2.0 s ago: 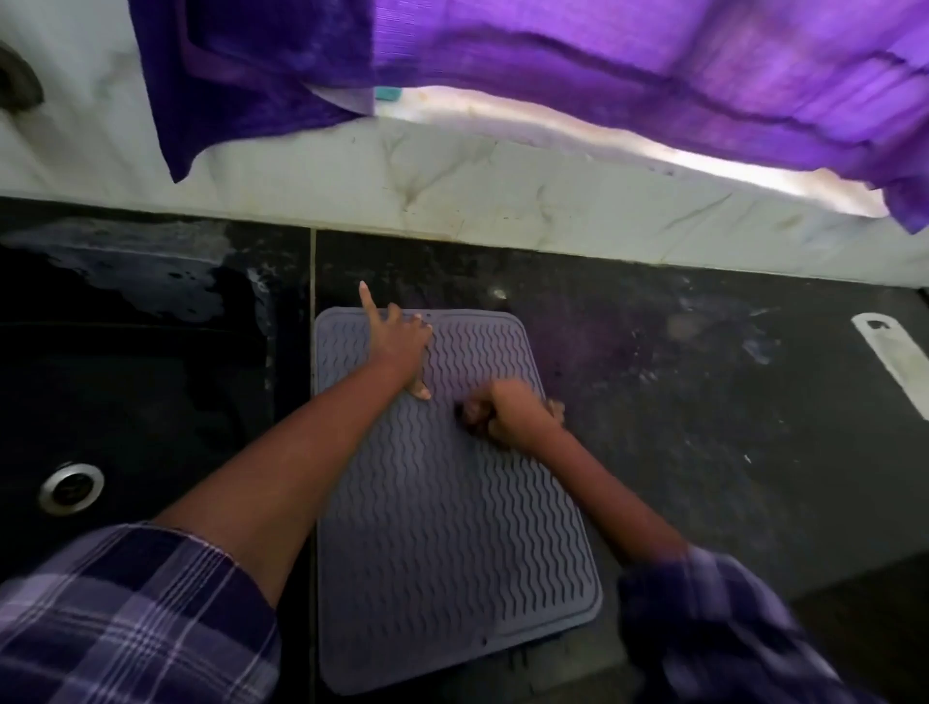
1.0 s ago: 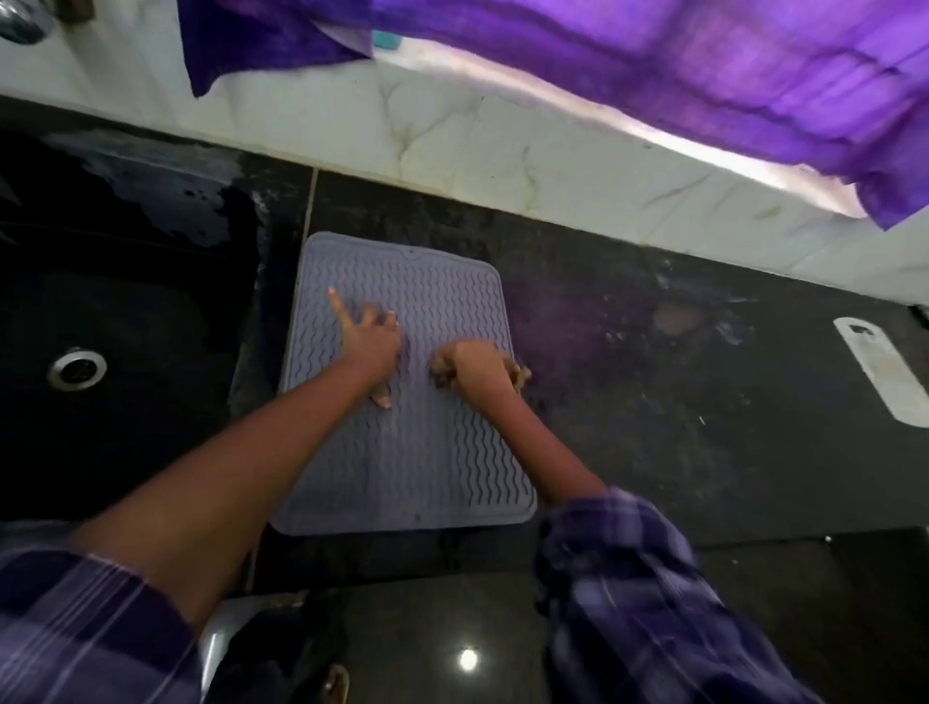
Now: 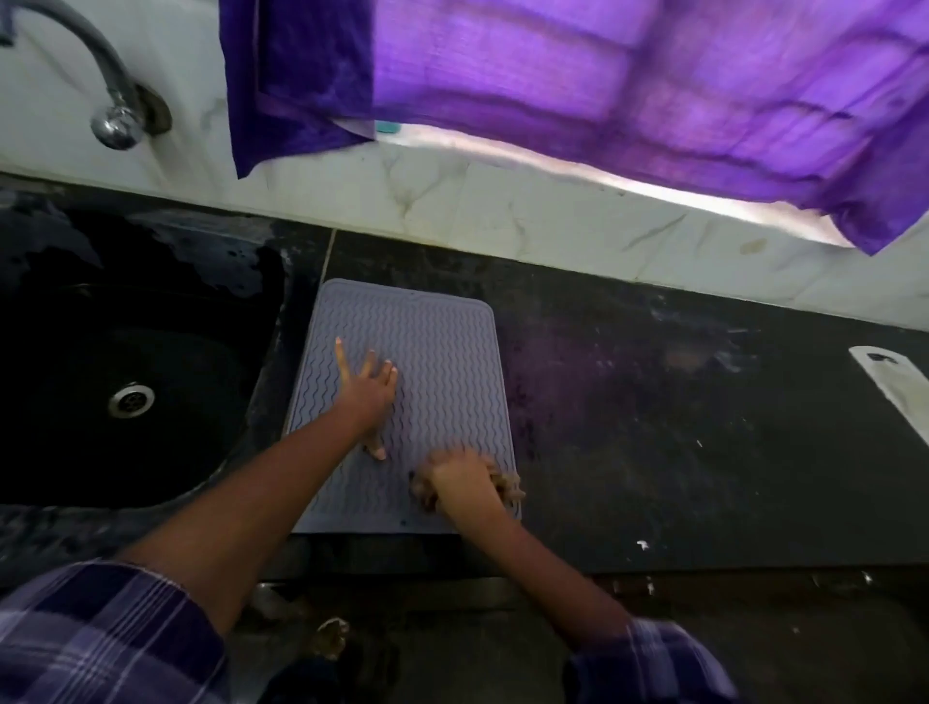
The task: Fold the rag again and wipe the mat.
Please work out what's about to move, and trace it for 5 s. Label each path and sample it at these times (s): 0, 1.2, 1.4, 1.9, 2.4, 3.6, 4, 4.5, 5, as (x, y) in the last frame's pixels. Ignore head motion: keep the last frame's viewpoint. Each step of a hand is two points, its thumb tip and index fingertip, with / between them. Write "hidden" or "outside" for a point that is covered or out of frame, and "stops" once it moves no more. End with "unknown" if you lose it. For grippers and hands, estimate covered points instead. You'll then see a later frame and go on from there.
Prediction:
brown checked rag: (462, 485) (479, 307) (484, 352) (473, 343) (481, 359) (477, 538) (501, 526) (494, 320) (495, 388)
left hand: (386, 456)/(388, 361) (430, 351)/(420, 301) (431, 348)/(421, 299) (422, 358)/(418, 303) (411, 393)/(427, 327) (384, 482)/(388, 372) (384, 480)/(388, 373) (433, 355)/(432, 307) (441, 355)/(432, 315)
right hand: (431, 486)/(425, 475) (473, 315)/(463, 318) (464, 348)/(462, 352) (457, 344)/(451, 346) (455, 358)/(455, 362) (465, 549)/(450, 525) (481, 532)/(480, 523) (497, 315)/(482, 315) (490, 390)/(476, 390)

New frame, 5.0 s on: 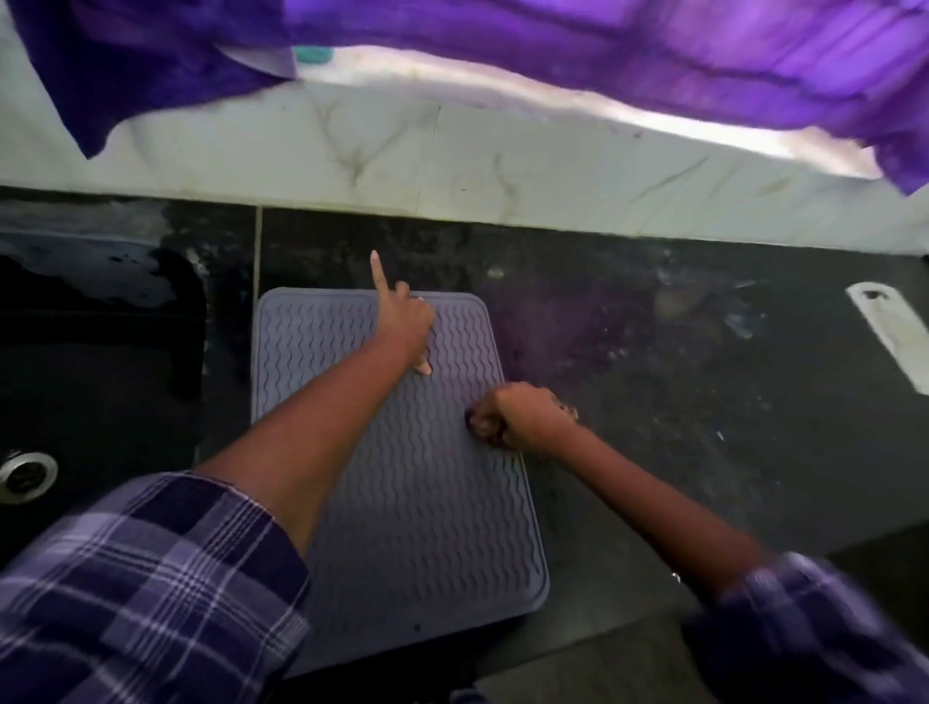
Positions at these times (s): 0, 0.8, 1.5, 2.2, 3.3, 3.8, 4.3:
brown checked rag: (505, 421) (492, 329) (507, 317) (472, 347) (518, 456) (499, 525) (485, 609)
left hand: (431, 377)/(410, 319) (429, 372)/(412, 309) (430, 375)/(410, 317) (429, 365)/(389, 267) (427, 533)/(427, 432) (407, 560)/(397, 455) (402, 559)/(402, 451)
right hand: (500, 426)/(481, 423) (472, 324)/(461, 324) (497, 314)/(489, 310) (460, 348)/(452, 344) (507, 459)/(496, 446) (478, 544)/(479, 534) (456, 638)/(440, 608)

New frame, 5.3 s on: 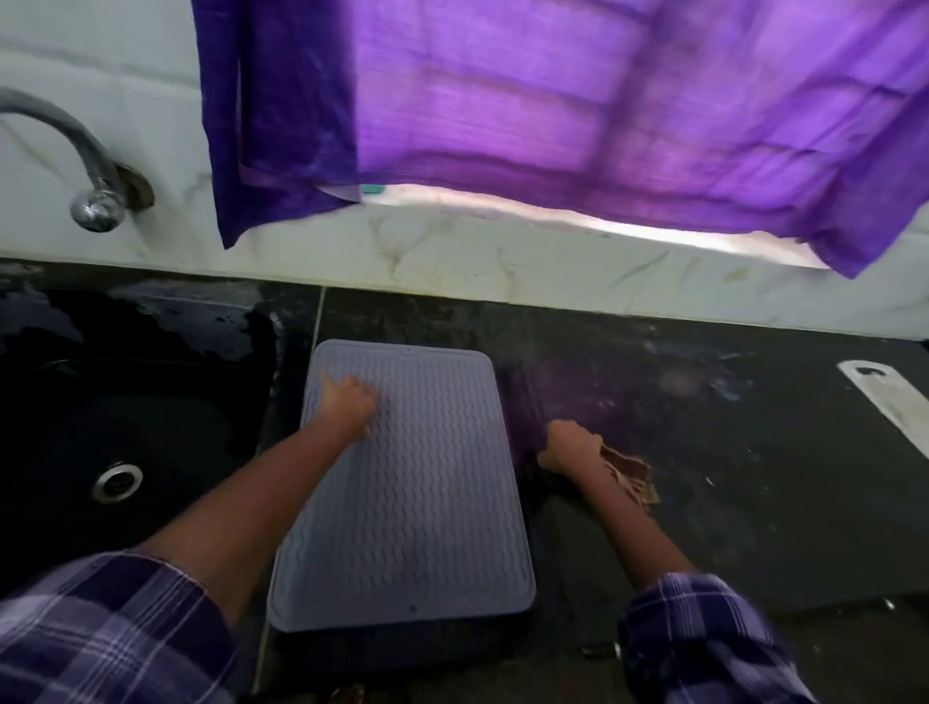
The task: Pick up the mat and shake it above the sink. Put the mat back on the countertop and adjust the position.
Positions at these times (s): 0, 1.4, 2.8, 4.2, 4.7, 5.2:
gray ribbed silicone mat: (404, 467) outside outside (426, 455) stops
left hand: (367, 425)/(367, 389) outside outside (315, 261)/(319, 259) (280, 337)/(284, 334) (316, 599)/(316, 564)
right hand: (543, 455)/(550, 438) outside (86, 201)/(94, 201) (540, 280)/(533, 280) (475, 355)/(468, 357) (429, 600)/(427, 567)

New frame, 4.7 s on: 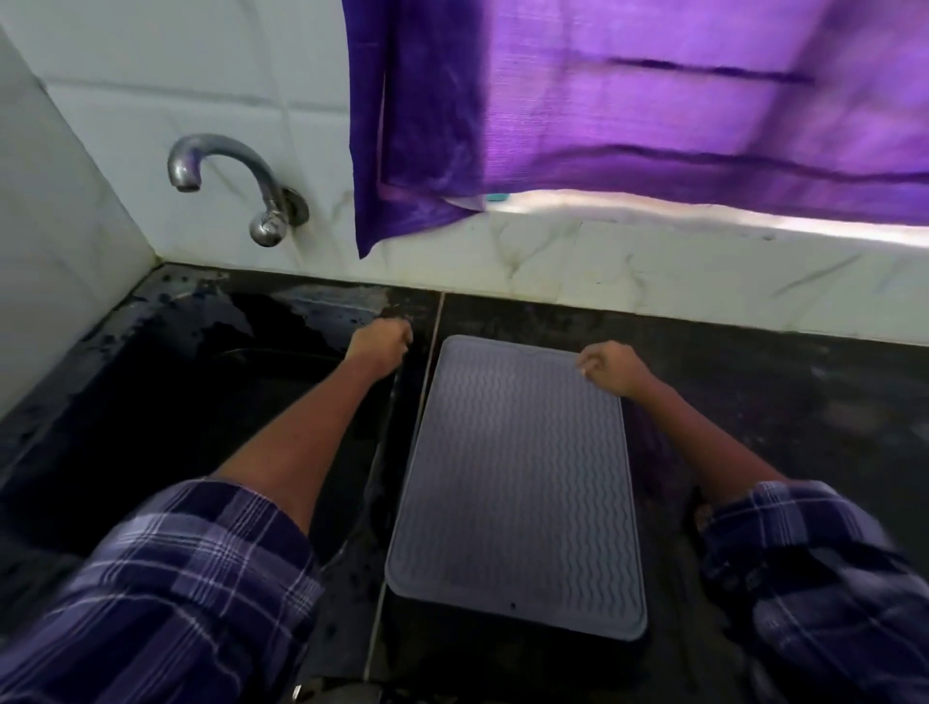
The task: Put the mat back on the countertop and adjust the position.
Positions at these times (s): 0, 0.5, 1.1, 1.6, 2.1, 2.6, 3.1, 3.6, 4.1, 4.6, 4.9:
left hand: (401, 343)/(405, 339) (420, 597)/(421, 563) (416, 569)/(418, 554) (408, 573)/(415, 560) (410, 453)/(410, 446) (451, 346)/(449, 337) (437, 332)/(435, 332) (448, 333)/(447, 333) (447, 332)/(444, 333) (444, 336)/(443, 337) (436, 327)/(436, 321)
right hand: (591, 371)/(582, 372) (529, 625)/(528, 589) (564, 606)/(549, 589) (568, 620)/(556, 612) (589, 464)/(591, 467) (592, 364)/(594, 354) (589, 338)/(588, 340) (594, 346)/(597, 347) (590, 347)/(593, 347) (587, 348)/(589, 350) (589, 351)/(598, 339)

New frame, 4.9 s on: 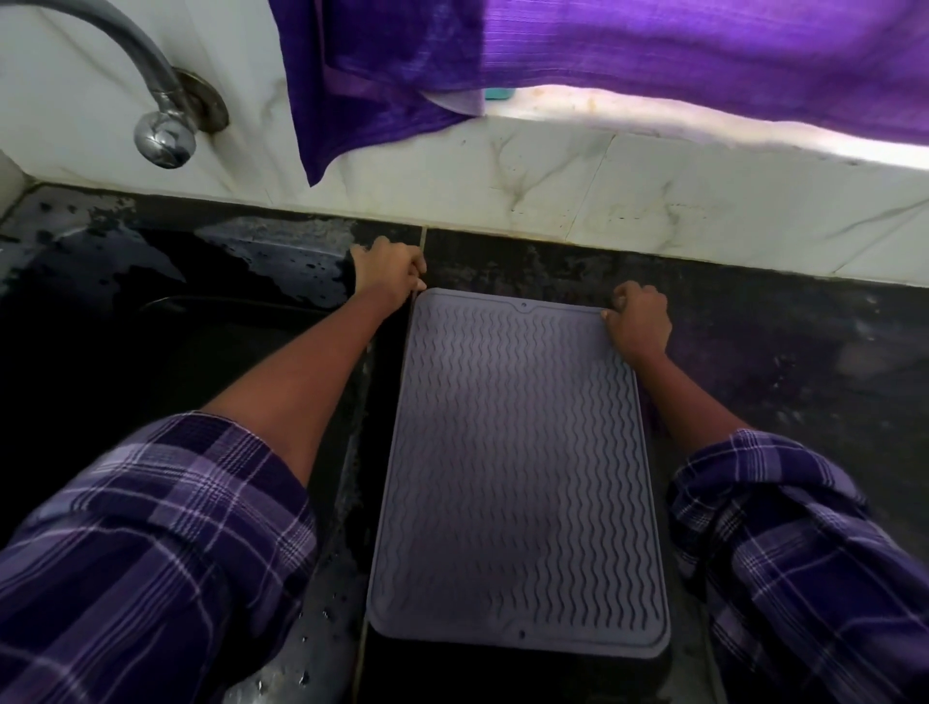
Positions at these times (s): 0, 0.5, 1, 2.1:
gray ribbed silicone mat: (520, 457) (525, 468) (526, 490) (524, 495)
left hand: (419, 280)/(419, 271) (432, 499)/(421, 477) (424, 614)/(422, 586) (428, 617)/(432, 585)
right hand: (609, 310)/(620, 294) (594, 497)/(609, 473) (650, 656)/(635, 622) (660, 652)/(639, 614)

